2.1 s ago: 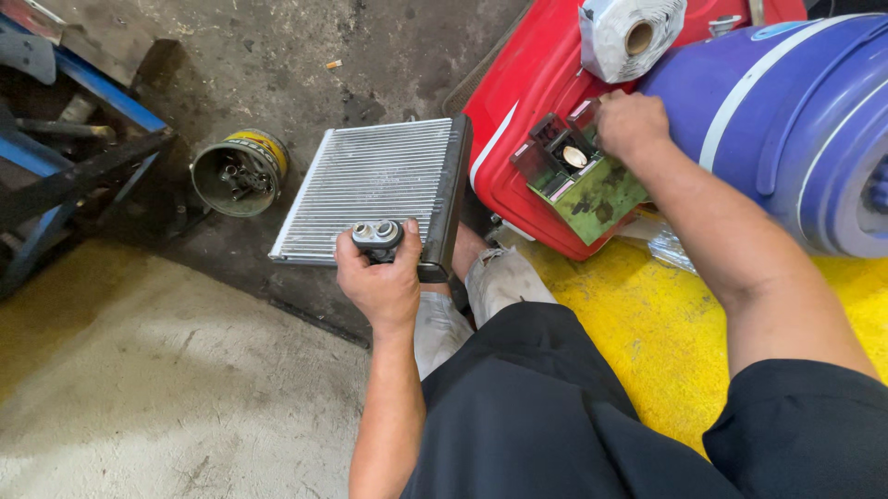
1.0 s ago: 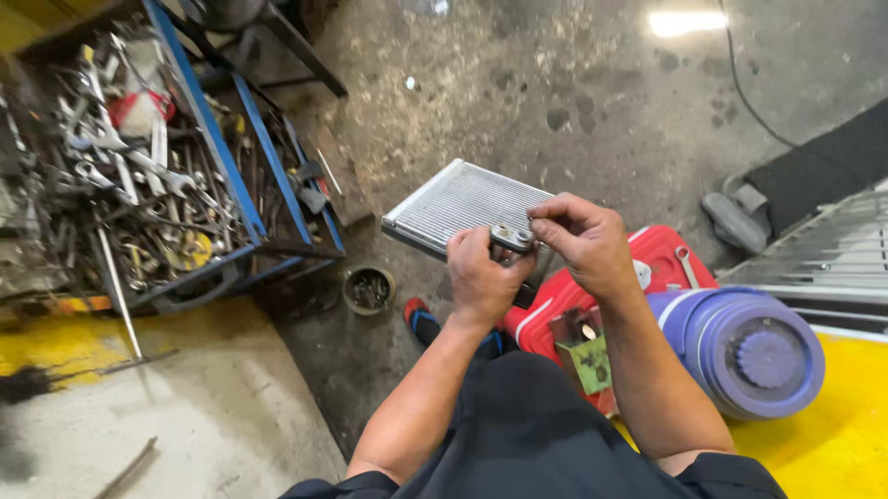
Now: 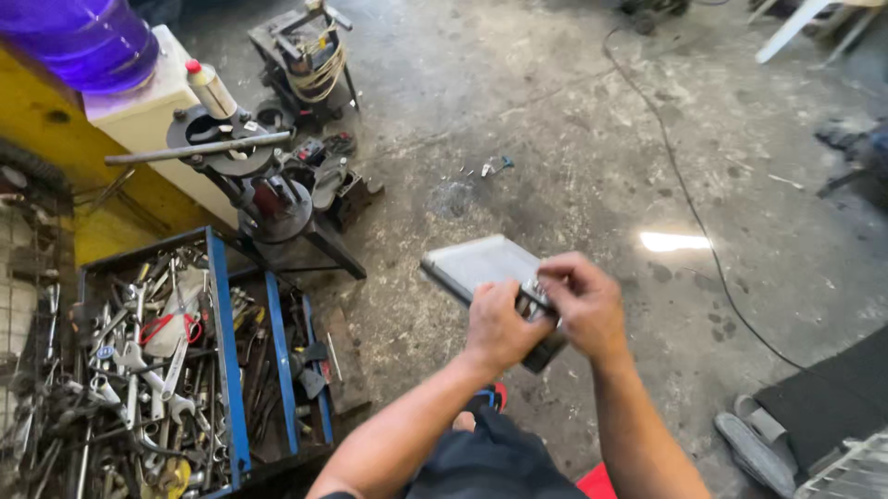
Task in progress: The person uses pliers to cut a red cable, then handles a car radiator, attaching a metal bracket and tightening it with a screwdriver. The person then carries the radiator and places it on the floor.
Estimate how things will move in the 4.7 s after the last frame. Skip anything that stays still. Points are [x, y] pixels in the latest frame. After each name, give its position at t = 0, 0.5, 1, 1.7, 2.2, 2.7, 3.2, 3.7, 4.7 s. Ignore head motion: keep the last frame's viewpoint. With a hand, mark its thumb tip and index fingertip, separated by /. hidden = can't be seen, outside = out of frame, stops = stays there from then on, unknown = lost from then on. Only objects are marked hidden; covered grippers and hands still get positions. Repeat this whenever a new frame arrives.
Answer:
silver finned radiator core: [488, 277] [519, 130] [564, 55] outside outside [507, 0] outside outside [517, 16]
left hand: [554, 314]/[521, 308] [586, 166]/[558, 160] [609, 76]/[591, 72] [569, 8]/[562, 11] outside [540, 11]/[534, 12] outside/[539, 0] outside [567, 26]/[548, 21]
right hand: [542, 279]/[541, 268] [576, 142]/[568, 139] [608, 41]/[614, 47] outside outside [543, 4]/[543, 5] outside outside [542, 23]/[544, 25]

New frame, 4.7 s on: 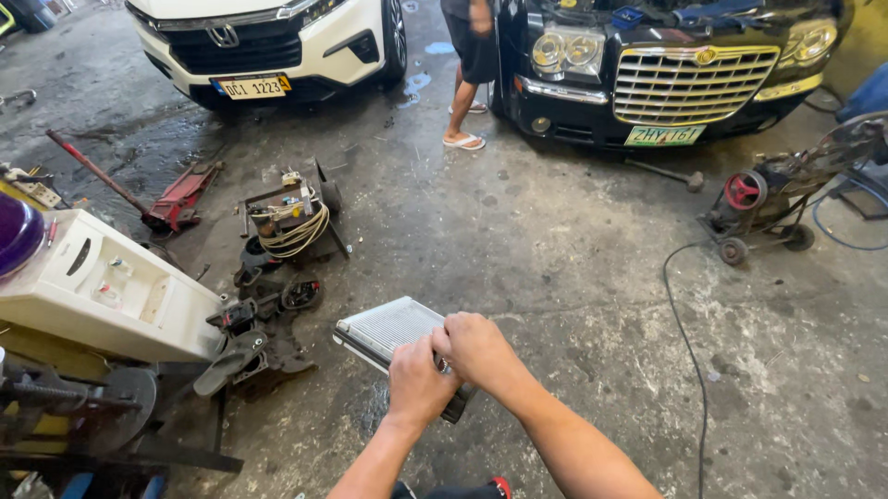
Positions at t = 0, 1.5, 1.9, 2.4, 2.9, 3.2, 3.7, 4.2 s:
silver finned radiator core: [395, 337] [384, 385] [374, 407] [383, 371] [379, 373] [381, 373] [383, 349] [386, 343]
aluminium valve block: [445, 392] [445, 392] [445, 392] [445, 392] [445, 392] [445, 392] [445, 392] [455, 367]
left hand: [468, 365]/[441, 352] [412, 393]/[395, 393] [388, 421]/[373, 417] [400, 370]/[388, 362] [376, 370]/[373, 367] [376, 367]/[370, 365] [379, 355]/[373, 351] [384, 350]/[377, 345]
right hand: [440, 345]/[450, 343] [422, 389]/[423, 378] [485, 358]/[479, 344] [447, 390]/[435, 381] [433, 386]/[433, 385] [436, 365]/[436, 362] [441, 387]/[461, 375] [458, 359]/[451, 369]

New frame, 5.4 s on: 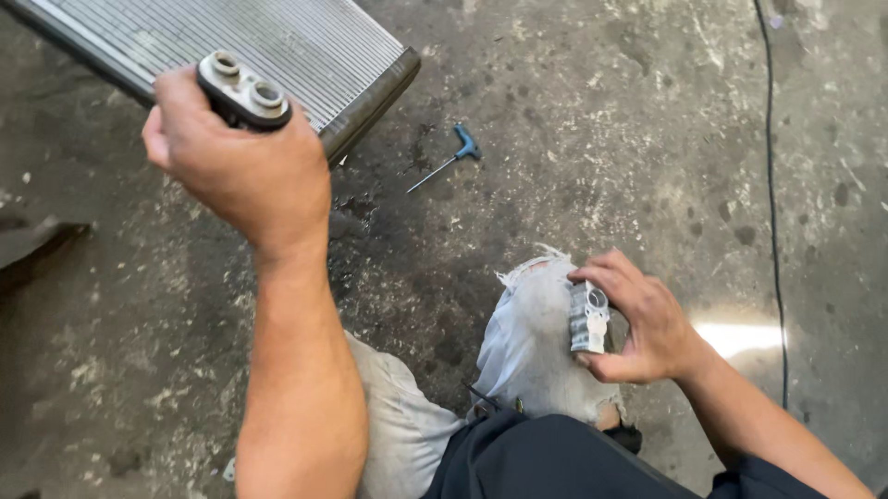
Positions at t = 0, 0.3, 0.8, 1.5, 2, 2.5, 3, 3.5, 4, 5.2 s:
silver finned radiator core: [243, 42] [214, 49] [269, 43] [255, 25] [246, 9] [270, 17] [284, 54] [221, 24] [221, 23] [259, 48]
aluminium valve block: [588, 317] [581, 304] [576, 268] outside hidden [651, 239] outside [329, 37] [320, 75] [356, 103]
left hand: [268, 93]/[232, 83] [261, 90]/[222, 73] [298, 77]/[268, 73] [306, 51]/[257, 44] [292, 83]/[245, 64] [316, 89]/[271, 75] [308, 77]/[273, 72] [303, 80]/[274, 79] [300, 78]/[278, 79] [337, 113]/[324, 105]
right hand: [585, 330]/[578, 258] [568, 317]/[566, 251] [573, 308]/[565, 250] outside unknown

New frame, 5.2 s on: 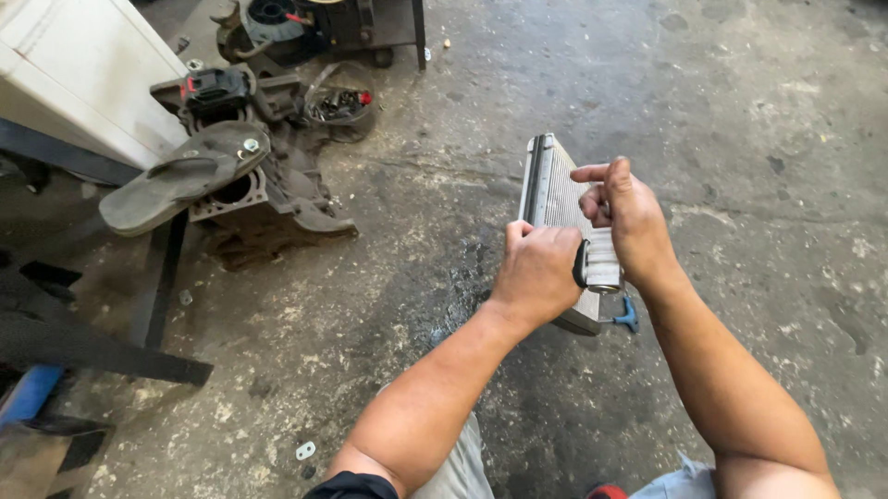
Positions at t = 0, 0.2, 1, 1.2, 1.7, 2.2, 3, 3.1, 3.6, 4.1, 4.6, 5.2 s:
silver finned radiator core: [558, 208] [554, 213] [522, 216] [515, 207] [534, 218] [521, 158] [510, 200] [507, 198] [462, 174] [483, 184] [541, 189] [561, 198]
aluminium valve block: [601, 259] [601, 266] [582, 280] [577, 275] [529, 212] [529, 207] [526, 210] [519, 207] [456, 193] [482, 198] [545, 199] [566, 208]
small metal bolt: hidden hidden hidden hidden [591, 188] [577, 195] [550, 208] [530, 193] hidden hidden hidden hidden
small metal bolt: hidden hidden hidden hidden hidden [528, 272] [528, 272] [528, 272] [528, 272] hidden hidden [705, 460]
left hand: [580, 260]/[576, 251] [577, 266]/[573, 260] [554, 283]/[557, 277] [546, 279]/[548, 272] [539, 230]/[514, 218] [535, 214]/[510, 202] [534, 233]/[512, 218] [525, 229]/[503, 210] [476, 209]/[443, 193] [495, 216]/[469, 202] [559, 218]/[529, 203] [579, 228]/[548, 211]
right hand: [622, 158]/[576, 178] [633, 165]/[569, 193] [573, 185]/[543, 204] [561, 191]/[542, 202] [596, 193]/[587, 175] [580, 208]/[577, 196] [542, 222]/[559, 219] [569, 210]/[568, 207] [535, 281]/[528, 275] [528, 282]/[524, 271] [670, 436]/[664, 439] [697, 455]/[695, 429]

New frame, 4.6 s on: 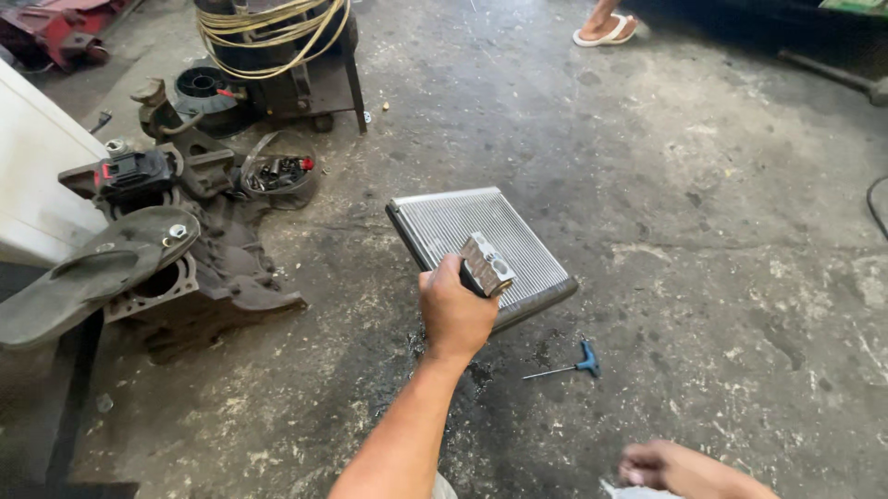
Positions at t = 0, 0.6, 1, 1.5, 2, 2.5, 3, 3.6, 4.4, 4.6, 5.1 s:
silver finned radiator core: [481, 254] [501, 264] [495, 262] [484, 257] [495, 247] [499, 235] [521, 251] [493, 259] [486, 266] [486, 269] [499, 281]
aluminium valve block: [487, 263] [506, 273] [498, 270] [488, 267] [498, 268] [512, 280] [521, 281] [507, 278] [487, 287] [483, 289] [477, 291]
small metal bolt: hidden outside hidden hidden hidden [551, 347] [569, 330] hidden hidden hidden hidden
left hand: [502, 280]/[472, 268] [521, 291]/[490, 278] [515, 288]/[485, 275] [505, 285]/[473, 272] [512, 288]/[483, 271] [521, 292]/[496, 280] [536, 296]/[509, 285] [522, 296]/[493, 283] [503, 304]/[478, 286] [500, 305]/[473, 289] [491, 307]/[469, 297]
right hand: [639, 479]/[633, 483] [666, 495]/[660, 468] [651, 491]/[662, 479] [621, 489]/[601, 464] [663, 379]/[646, 364] [541, 257]/[533, 237] [539, 282]/[537, 262] [538, 285]/[542, 275] [524, 301]/[526, 287] [519, 308]/[518, 291] [590, 293]/[606, 293]

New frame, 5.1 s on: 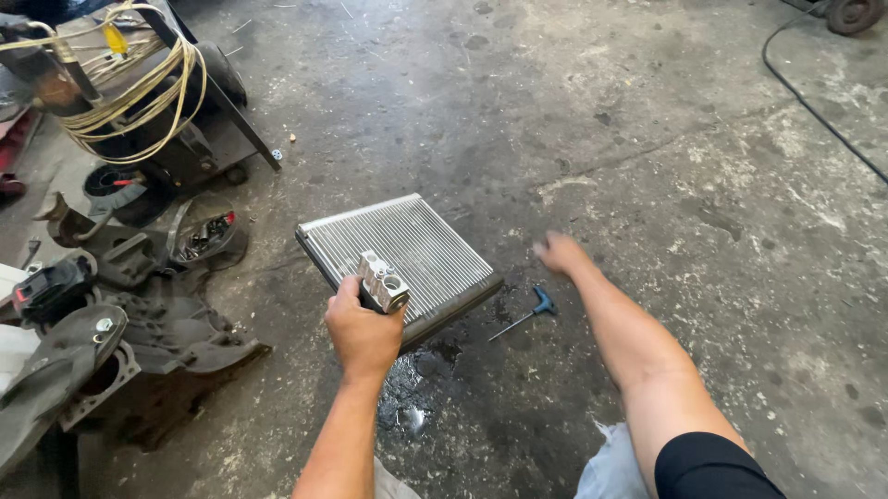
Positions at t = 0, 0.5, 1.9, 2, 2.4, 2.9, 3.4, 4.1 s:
silver finned radiator core: [400, 263] [403, 265] [368, 262] [373, 264] [394, 264] [392, 259] stops
aluminium valve block: [383, 280] [395, 275] [360, 260] [368, 262] [393, 269] stops
blue T-handle driver: [531, 312] [532, 317] [456, 132] [386, 168] [311, 284] [279, 303] [297, 287] [308, 248]
left hand: [401, 289]/[377, 288] [410, 286]/[385, 284] [380, 272]/[353, 270] [387, 272]/[357, 267] [411, 282]/[380, 277] [414, 280]/[381, 277] [411, 281]/[378, 276] [414, 277]/[384, 280]
right hand: [523, 241]/[540, 236] [547, 316]/[548, 296] [505, 113]/[504, 71] [495, 125]/[484, 70] [522, 170]/[501, 113] [487, 183]/[469, 129] [504, 176]/[483, 127] [484, 140]/[463, 123]

